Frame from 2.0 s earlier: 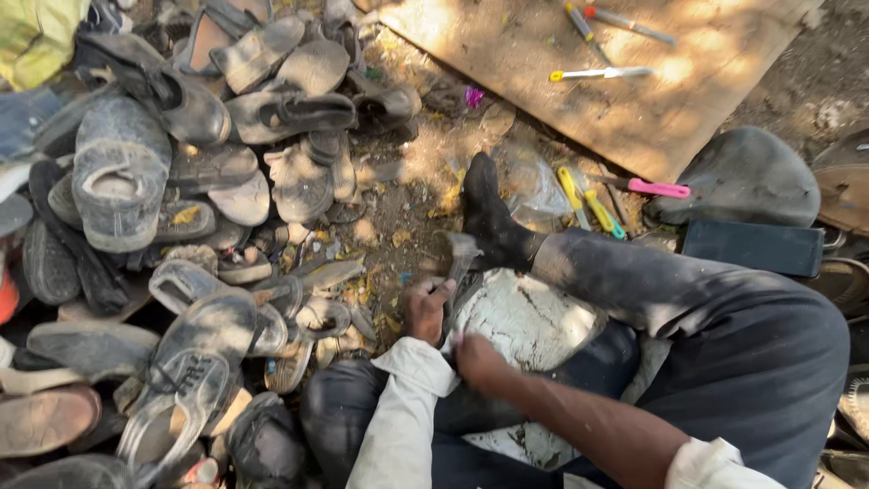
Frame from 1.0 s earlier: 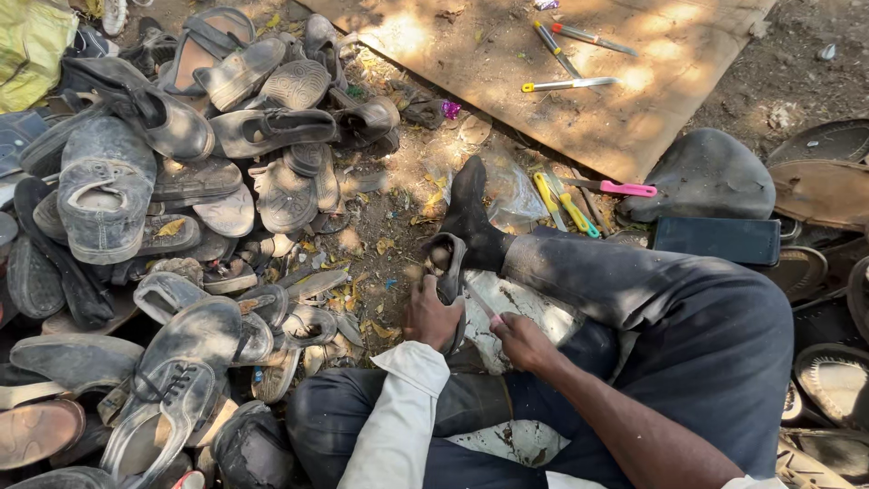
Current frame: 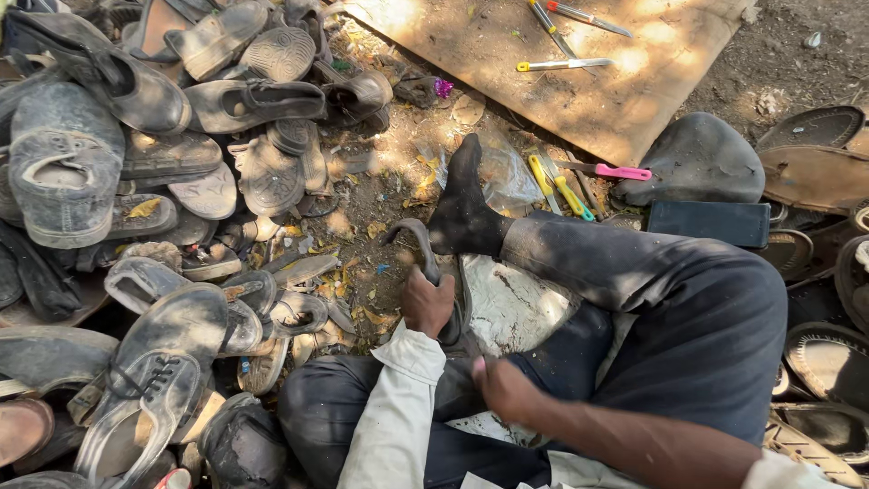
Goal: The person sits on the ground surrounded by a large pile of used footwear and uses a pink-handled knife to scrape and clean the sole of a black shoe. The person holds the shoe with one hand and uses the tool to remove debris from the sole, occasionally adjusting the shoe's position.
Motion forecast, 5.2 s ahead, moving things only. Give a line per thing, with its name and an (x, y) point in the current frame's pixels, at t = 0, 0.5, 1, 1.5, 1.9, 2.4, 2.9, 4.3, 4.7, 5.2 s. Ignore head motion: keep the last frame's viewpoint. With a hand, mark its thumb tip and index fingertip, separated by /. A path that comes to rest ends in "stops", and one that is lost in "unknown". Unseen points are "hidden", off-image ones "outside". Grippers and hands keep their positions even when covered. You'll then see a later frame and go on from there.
pink-handled knife: (477, 361) (473, 369) (444, 346) (474, 295) (455, 278) (448, 288) (448, 321) (524, 368) (493, 342) (544, 297)
black rubber shoe sole: (429, 269) (429, 281) (426, 294) (405, 283) (404, 297) (406, 298) (402, 311) (362, 396) hidden hidden
flat dark brown sole layer: hidden hidden (450, 301) (450, 301) (450, 301) (450, 301) (450, 301) (450, 301) (450, 301) (474, 293)
left hand: (445, 277)/(429, 281) (434, 271)/(433, 291) (417, 274)/(422, 292) (417, 274)/(403, 243) (419, 260)/(411, 274) (429, 263)/(417, 272) (403, 274)/(396, 281) (331, 380)/(323, 381) (459, 274)/(456, 272) (475, 303)/(450, 299)
right hand: (476, 365)/(486, 388) (468, 381)/(470, 399) (437, 346)/(434, 368) (482, 307)/(479, 296) (468, 294)/(459, 278) (461, 299)/(454, 288) (465, 335)/(463, 331) (531, 360)/(525, 355) (510, 346)/(502, 334) (541, 310)/(552, 308)

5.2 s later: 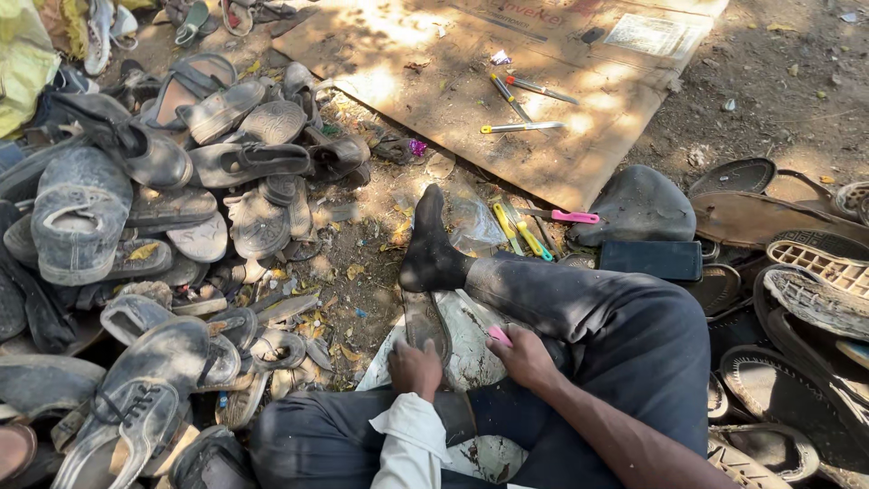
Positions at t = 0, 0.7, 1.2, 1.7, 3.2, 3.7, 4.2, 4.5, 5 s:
pink-handled knife: (492, 329) (481, 305) (473, 336) (461, 337) (493, 323) (484, 332) (476, 325) (465, 336) (468, 340)
dusty grey-soled shoe: (258, 224) (258, 224) (258, 224) (257, 241) hidden hidden (389, 317) (398, 323) (404, 350)
left hand: (429, 336)/(406, 334) (489, 310)/(472, 296) (327, 274)/(328, 269) (280, 277)/(279, 290) unknown
right hand: (488, 340)/(500, 340) (480, 332)/(485, 341) (470, 350)/(481, 367) (458, 349)/(470, 365) (494, 342)/(502, 344) (486, 348)/(497, 351) (476, 343)/(491, 356) (468, 349)/(484, 359) (472, 356)/(488, 372)

